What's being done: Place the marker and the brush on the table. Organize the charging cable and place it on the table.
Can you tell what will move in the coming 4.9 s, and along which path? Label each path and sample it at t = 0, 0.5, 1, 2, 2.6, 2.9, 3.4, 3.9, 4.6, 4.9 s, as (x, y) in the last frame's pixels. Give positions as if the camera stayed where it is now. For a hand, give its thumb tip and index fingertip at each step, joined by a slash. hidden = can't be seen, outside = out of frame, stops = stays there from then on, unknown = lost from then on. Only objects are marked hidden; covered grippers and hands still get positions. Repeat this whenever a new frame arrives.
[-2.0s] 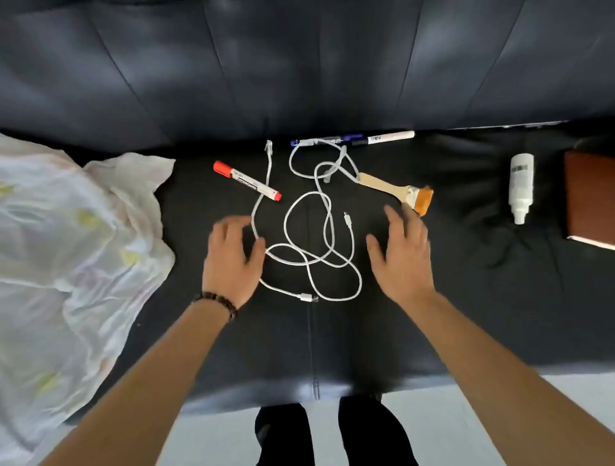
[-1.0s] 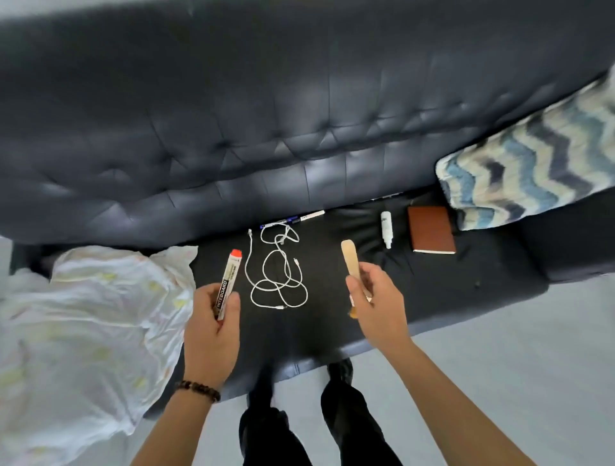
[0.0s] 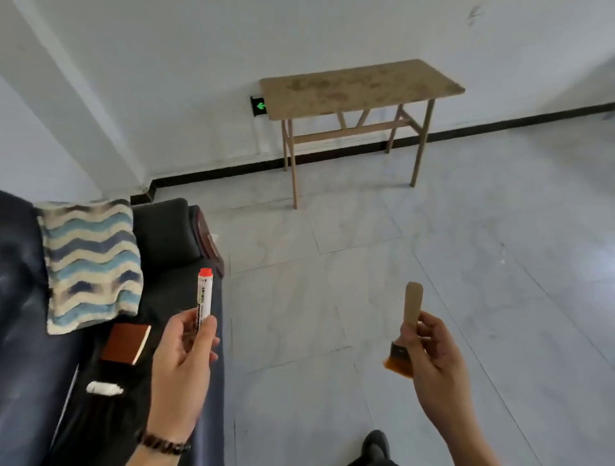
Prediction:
red-capped white marker: (204, 306) (343, 190) (377, 78) (401, 33) (403, 45) (400, 60) (401, 62) (401, 64) (401, 64) hidden
wooden-handled paintbrush: (408, 325) (458, 198) (461, 86) (440, 33) (424, 41) (411, 62) (409, 62) (409, 61) (409, 61) hidden
left hand: (212, 319)/(213, 312) (346, 198)/(346, 197) (378, 84)/(378, 86) (402, 37)/(403, 35) (404, 46)/(403, 45) (401, 61)/(398, 60) (403, 61)/(400, 64) (405, 25)/(398, 30) (431, 42)/(426, 39) (479, 53)/(476, 57)
right hand: (408, 328)/(406, 317) (455, 206)/(453, 199) (459, 94)/(459, 90) (440, 37)/(439, 34) (425, 43)/(423, 41) (412, 61)/(409, 63) (411, 61)/(409, 64) (436, 26)/(434, 26) (433, 43)/(426, 45) (433, 52)/(423, 54)

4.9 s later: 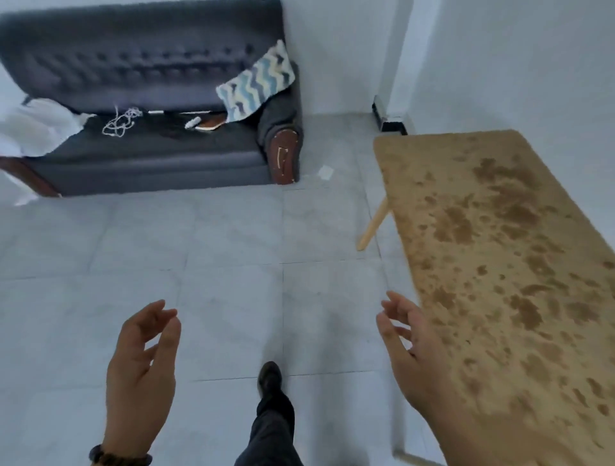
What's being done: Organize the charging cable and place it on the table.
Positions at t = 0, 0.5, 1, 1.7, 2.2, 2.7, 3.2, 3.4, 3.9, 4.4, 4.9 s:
light grey network cable: (129, 116) (129, 116) (129, 116) (129, 116) (129, 116) (129, 116) (133, 115) (133, 116) (145, 123) (140, 120) (148, 116)
left hand: (177, 320)/(167, 302) (36, 243)/(27, 230) (52, 130)/(39, 118) (15, 61)/(6, 55) (53, 42)/(50, 37) (101, 96)/(100, 96) (116, 134)/(118, 131) (114, 134)/(114, 133) (116, 133)/(113, 132) (105, 131)/(106, 133) (122, 138)/(114, 128)
right hand: (381, 319)/(384, 295) (194, 201)/(203, 187) (160, 116)/(168, 110) (91, 52)/(92, 44) (102, 49)/(104, 44) (122, 83)/(124, 80) (129, 115)/(133, 113) (131, 119)/(137, 117) (144, 122)/(151, 123) (143, 118)/(155, 114) (139, 127)/(155, 116)

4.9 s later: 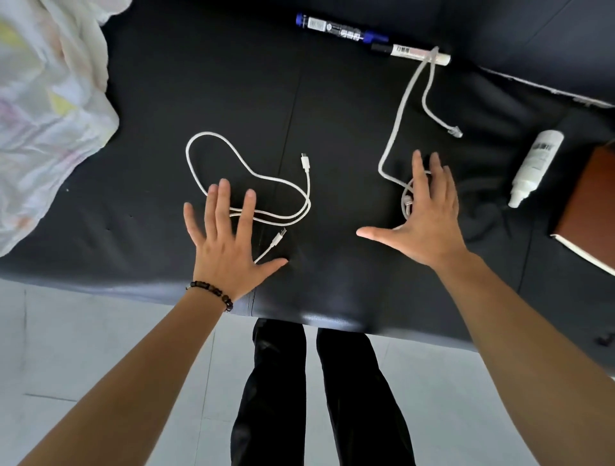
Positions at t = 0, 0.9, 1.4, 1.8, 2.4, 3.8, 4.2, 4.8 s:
white USB charging cable: (255, 197) (222, 154) (290, 193) (287, 193) (258, 213) hidden hidden hidden
light grey network cable: (396, 159) (332, 214) (348, 190) (355, 207) (414, 265) hidden hidden outside
left hand: (285, 258)/(247, 191) (228, 157)/(225, 167) (286, 208)/(303, 193) (299, 196)/(293, 197) (263, 213)/(253, 231) unknown
right hand: (360, 231)/(418, 154) (360, 233)/(362, 222) (346, 202)/(347, 138) (328, 225)/(352, 191) (422, 228)/(433, 244) unknown

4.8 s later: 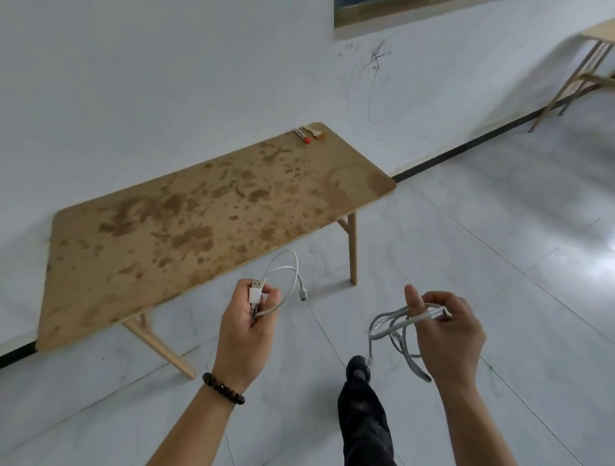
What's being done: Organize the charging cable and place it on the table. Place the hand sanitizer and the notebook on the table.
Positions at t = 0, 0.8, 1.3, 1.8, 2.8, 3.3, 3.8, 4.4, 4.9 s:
white USB charging cable: (271, 286) (296, 122) (294, 125) (295, 138) (289, 150) stops
light grey network cable: (401, 329) (341, 130) (324, 124) (312, 131) (311, 138) stops
left hand: (277, 290)/(272, 300) (298, 125)/(297, 126) (296, 122)/(296, 128) (301, 135)/(289, 138) (301, 118)/(283, 123) (423, 248)/(407, 269) outside unknown
right hand: (409, 289)/(418, 304) (337, 116)/(342, 122) (319, 112)/(327, 120) (312, 120)/(313, 122) (341, 103)/(333, 104) (365, 185)/(341, 193) (438, 453)/outside unknown

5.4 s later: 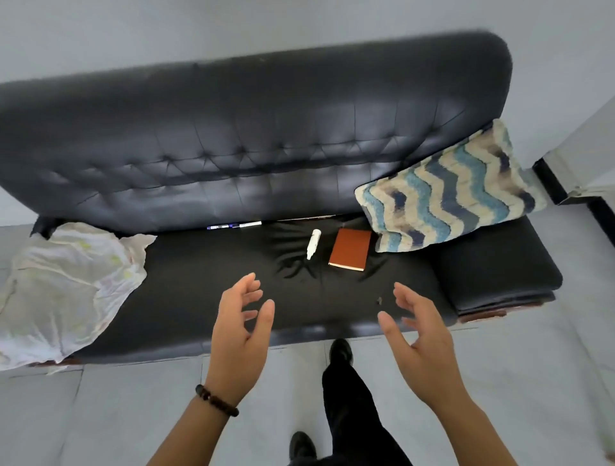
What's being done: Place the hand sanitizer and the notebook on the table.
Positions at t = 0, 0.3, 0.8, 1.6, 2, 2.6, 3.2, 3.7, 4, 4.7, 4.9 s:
white hand sanitizer spray bottle: (313, 243) (313, 243) (314, 241) (303, 273) (307, 260) (398, 284) outside hidden hidden hidden hidden
brown leather notebook: (350, 249) (350, 249) (349, 246) (347, 280) (351, 267) outside hidden hidden hidden hidden hidden
left hand: (268, 304)/(257, 276) (307, 222)/(300, 203) (319, 242)/(313, 232) (301, 275)/(303, 262) (305, 260)/(308, 250) (387, 295)/(393, 270) unknown
right hand: (382, 316)/(392, 286) (372, 233)/(377, 216) (346, 245)/(366, 242) (345, 286)/(355, 289) (354, 266)/(357, 271) outside unknown

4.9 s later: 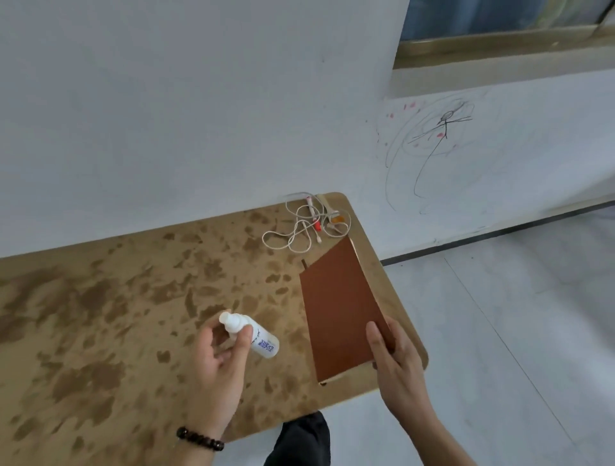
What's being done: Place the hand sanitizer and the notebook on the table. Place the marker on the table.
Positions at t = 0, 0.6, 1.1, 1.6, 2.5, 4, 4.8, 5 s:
white hand sanitizer spray bottle: (252, 335) (266, 219) (277, 203) (276, 203) (276, 203) hidden hidden hidden
brown leather notebook: (341, 310) (319, 201) (319, 215) (318, 215) (318, 215) hidden hidden hidden
left hand: (248, 328)/(235, 313) (268, 209)/(261, 202) (280, 193)/(273, 191) (280, 188)/(263, 184) outside unknown
right hand: (373, 322)/(362, 330) (338, 207)/(333, 210) (339, 220)/(343, 223) (340, 206)/(348, 207) (324, 432)/(297, 408) unknown

